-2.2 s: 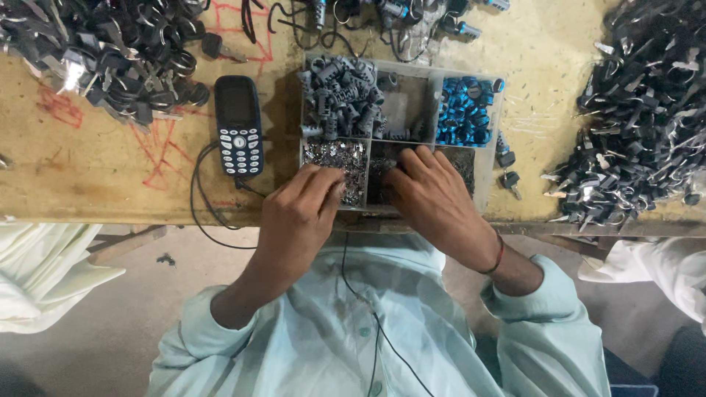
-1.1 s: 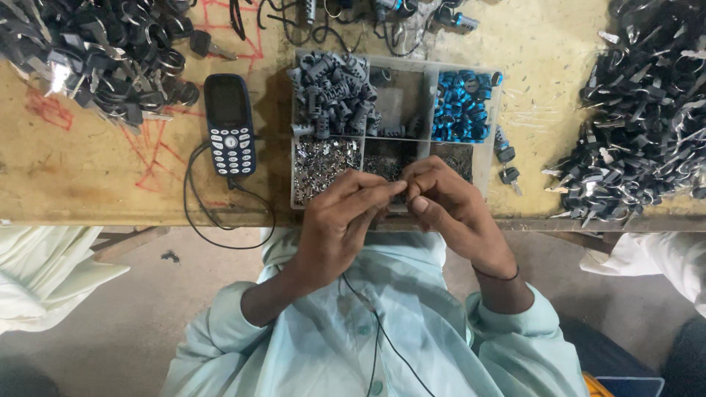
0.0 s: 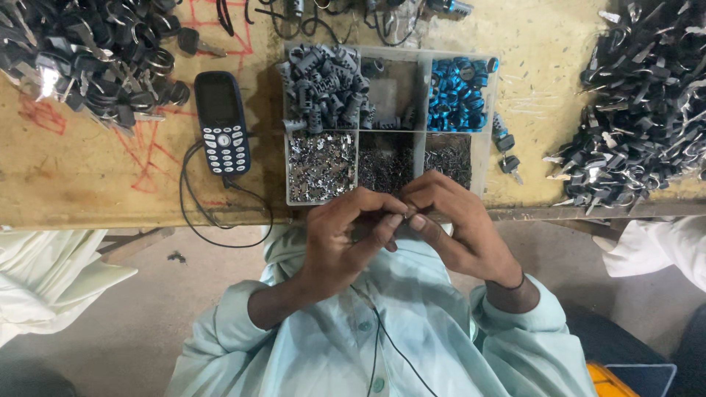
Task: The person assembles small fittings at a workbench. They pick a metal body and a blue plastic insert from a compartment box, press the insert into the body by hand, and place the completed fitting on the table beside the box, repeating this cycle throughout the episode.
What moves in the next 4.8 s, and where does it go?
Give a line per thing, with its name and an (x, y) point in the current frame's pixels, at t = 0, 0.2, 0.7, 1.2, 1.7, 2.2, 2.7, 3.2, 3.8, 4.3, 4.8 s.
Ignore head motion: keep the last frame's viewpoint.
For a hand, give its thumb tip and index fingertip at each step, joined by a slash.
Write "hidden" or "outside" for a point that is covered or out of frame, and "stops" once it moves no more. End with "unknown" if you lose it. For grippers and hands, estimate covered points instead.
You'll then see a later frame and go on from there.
small metal shutter piece: (405, 215) (406, 219) (411, 223) (403, 224) (400, 217) (398, 209) (411, 207) (415, 206) (438, 207) (443, 195) (440, 178)
left hand: (396, 219)/(399, 211) (397, 221)/(405, 209) (399, 228)/(405, 216) (394, 227)/(401, 212) (392, 222)/(395, 208) (393, 210)/(392, 204) (404, 213)/(402, 204) (404, 208)/(412, 203) (430, 208)/(430, 202) (445, 196)/(445, 191) (434, 181)/(435, 178)
right hand: (411, 222)/(407, 210) (412, 219)/(407, 210) (417, 221)/(411, 216) (412, 223)/(409, 217) (405, 215)/(421, 200) (441, 185)/(446, 174) (450, 183)/(456, 172) (423, 215)/(426, 207) (449, 212)/(445, 209) (454, 201)/(456, 191) (463, 177)/(475, 153)

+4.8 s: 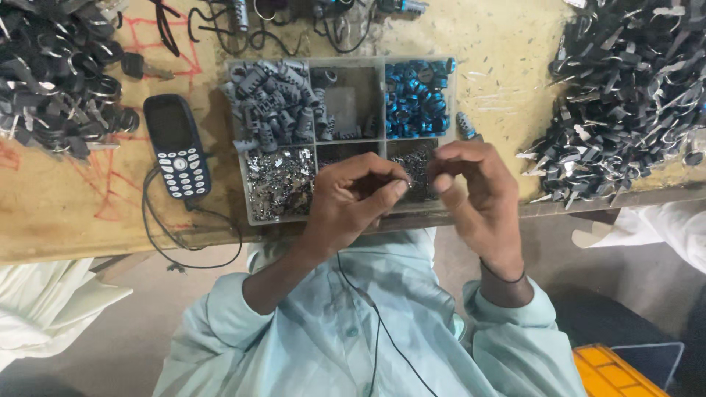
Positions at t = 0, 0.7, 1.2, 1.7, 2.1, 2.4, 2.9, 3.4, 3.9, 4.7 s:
grey lock cylinder body: hidden hidden hidden hidden (388, 202) (374, 207) (368, 211) (366, 204) (368, 195) (376, 208)
small metal shutter piece: (407, 183) (353, 217) (366, 218) (368, 215) (377, 208) (367, 208) hidden hidden hidden hidden
left hand: (401, 186)/(402, 183) (348, 216)/(353, 214) (361, 221)/(363, 220) (361, 217)/(363, 215) (373, 211)/(368, 208) (363, 214)/(358, 212) (363, 213)/(355, 211) (359, 210)/(360, 199) (364, 203)/(363, 195) (365, 233)/(370, 220)
right hand: (432, 180)/(440, 155) (353, 120)/(345, 98) (356, 113)/(354, 87) (366, 103)/(356, 80) (384, 206)/(388, 188) (388, 204)/(371, 190) (394, 214)/(371, 200) (423, 88)/(429, 79) (421, 90)/(426, 81) (411, 208)/(400, 195)

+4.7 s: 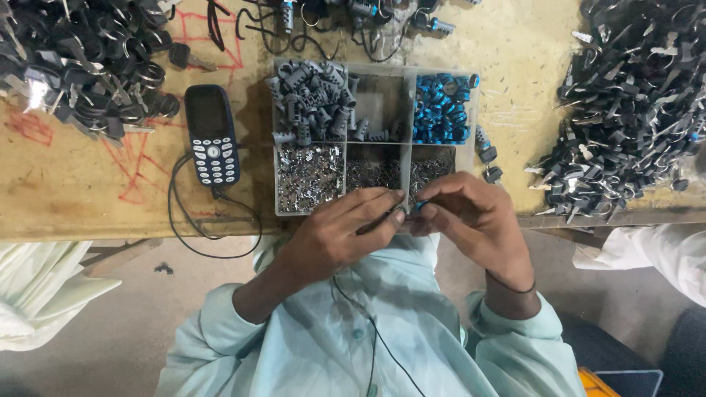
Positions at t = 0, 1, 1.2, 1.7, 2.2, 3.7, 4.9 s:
lock cylinder with pair of black keys: (488, 153) (488, 153) (505, 147) (416, 198) (456, 128) hidden hidden
grey lock cylinder body: (397, 210) (383, 224) (391, 226) (390, 225) (423, 144) hidden hidden
blue lock cap: (419, 206) (394, 221) (401, 223) hidden hidden hidden hidden
small metal shutter piece: hidden hidden hidden hidden hidden (382, 192) (395, 215)
left hand: (385, 233)/(392, 221) (394, 224)/(392, 205) (397, 225)/(399, 207) (387, 228)/(388, 208) (367, 235)/(363, 232) (373, 199)/(376, 182) (371, 228)/(391, 211)
right hand: (428, 213)/(419, 199) (494, 188)/(502, 171) (501, 176)/(516, 157) (415, 227)/(429, 220) (432, 204)/(452, 121) (404, 201)/(400, 200) (401, 221)/(403, 207)

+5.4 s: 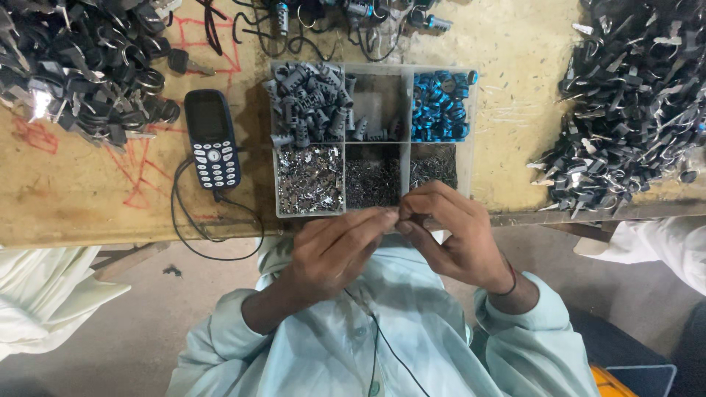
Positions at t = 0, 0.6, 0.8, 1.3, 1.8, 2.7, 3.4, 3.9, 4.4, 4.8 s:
grey lock cylinder body: hidden hidden hidden hidden hidden hidden hidden (393, 203) (384, 212) (389, 217)
small metal shutter piece: (397, 218) (386, 213) (384, 210) (393, 217) (399, 223) (398, 225) (381, 209) (383, 208) (378, 211) hidden
left hand: (378, 233)/(386, 214) (380, 213)/(382, 207) (382, 210)/(383, 205) (388, 218)/(386, 212) (390, 226)/(393, 217) (387, 228)/(388, 219) (376, 210)/(380, 209) (377, 210)/(377, 208) (377, 220)/(370, 219) (386, 225)/(375, 225)
right hand: (404, 224)/(407, 209) (438, 194)/(442, 183) (443, 185)/(454, 177) (447, 188)/(447, 178) (404, 236)/(410, 222) (403, 233)/(412, 221) (373, 92)/(372, 73) (396, 207)/(395, 188) (407, 220)/(389, 206) (413, 227)/(395, 212)

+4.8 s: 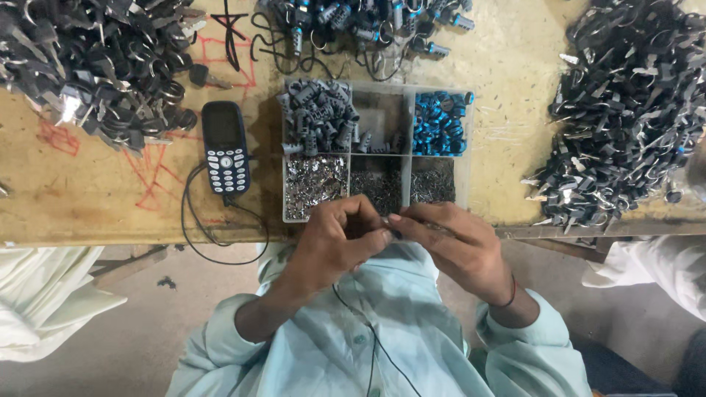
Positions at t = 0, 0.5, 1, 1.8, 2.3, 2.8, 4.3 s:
grey lock cylinder body: (390, 227) (391, 218) (389, 219) (386, 206) (386, 207) (394, 212) (397, 226)
blue lock cap: hidden hidden hidden hidden hidden (454, 134) (399, 228)
left hand: (387, 236)/(376, 235) (386, 221)/(382, 219) (382, 221)/(376, 226) (379, 209)/(384, 198) (381, 210)/(383, 200) (384, 217)/(390, 207) (387, 248)/(393, 232)
right hand: (413, 238)/(397, 221) (413, 231)/(398, 210) (406, 225)/(400, 210) (443, 138)/(450, 130) (444, 137)/(448, 132) (461, 128)/(456, 123) (409, 230)/(413, 217)

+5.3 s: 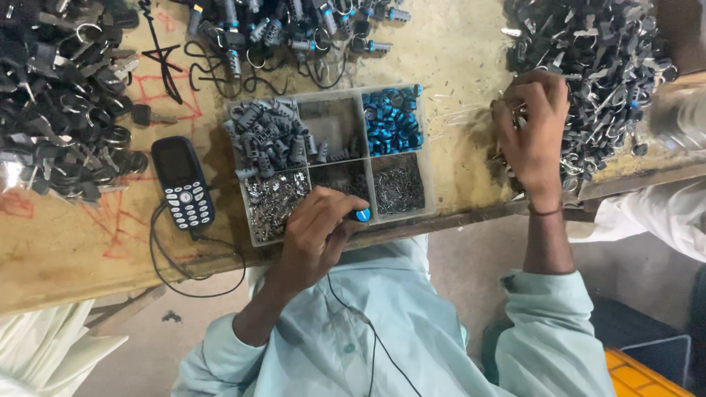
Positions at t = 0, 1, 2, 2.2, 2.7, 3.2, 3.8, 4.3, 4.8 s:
grey lock cylinder body: (354, 217) (373, 254) (453, 118) (444, 121) stops
blue lock cap: (363, 214) (383, 252) (440, 152) (452, 131) stops
pair of black keys on ring: (518, 115) (394, 253) (465, 142) stops
small metal shutter piece: hidden hidden hidden hidden (296, 211) (362, 206) (342, 200) (355, 202) (357, 203)
left hand: (357, 224)/(361, 204) (385, 263)/(380, 244) (313, 224)/(303, 207) (299, 216)/(290, 216) (298, 215)/(287, 210) (352, 216)/(355, 203) (333, 206)/(336, 194) (346, 211)/(347, 196) (346, 211)/(347, 198)
right hand: (502, 107)/(510, 99) (401, 257)/(382, 232) (438, 161)/(458, 120) (392, 191)/(391, 182) (357, 201)/(357, 191) (374, 210)/(367, 208) (364, 199)/(361, 197) (366, 199)/(359, 206) (367, 202)/(362, 202)

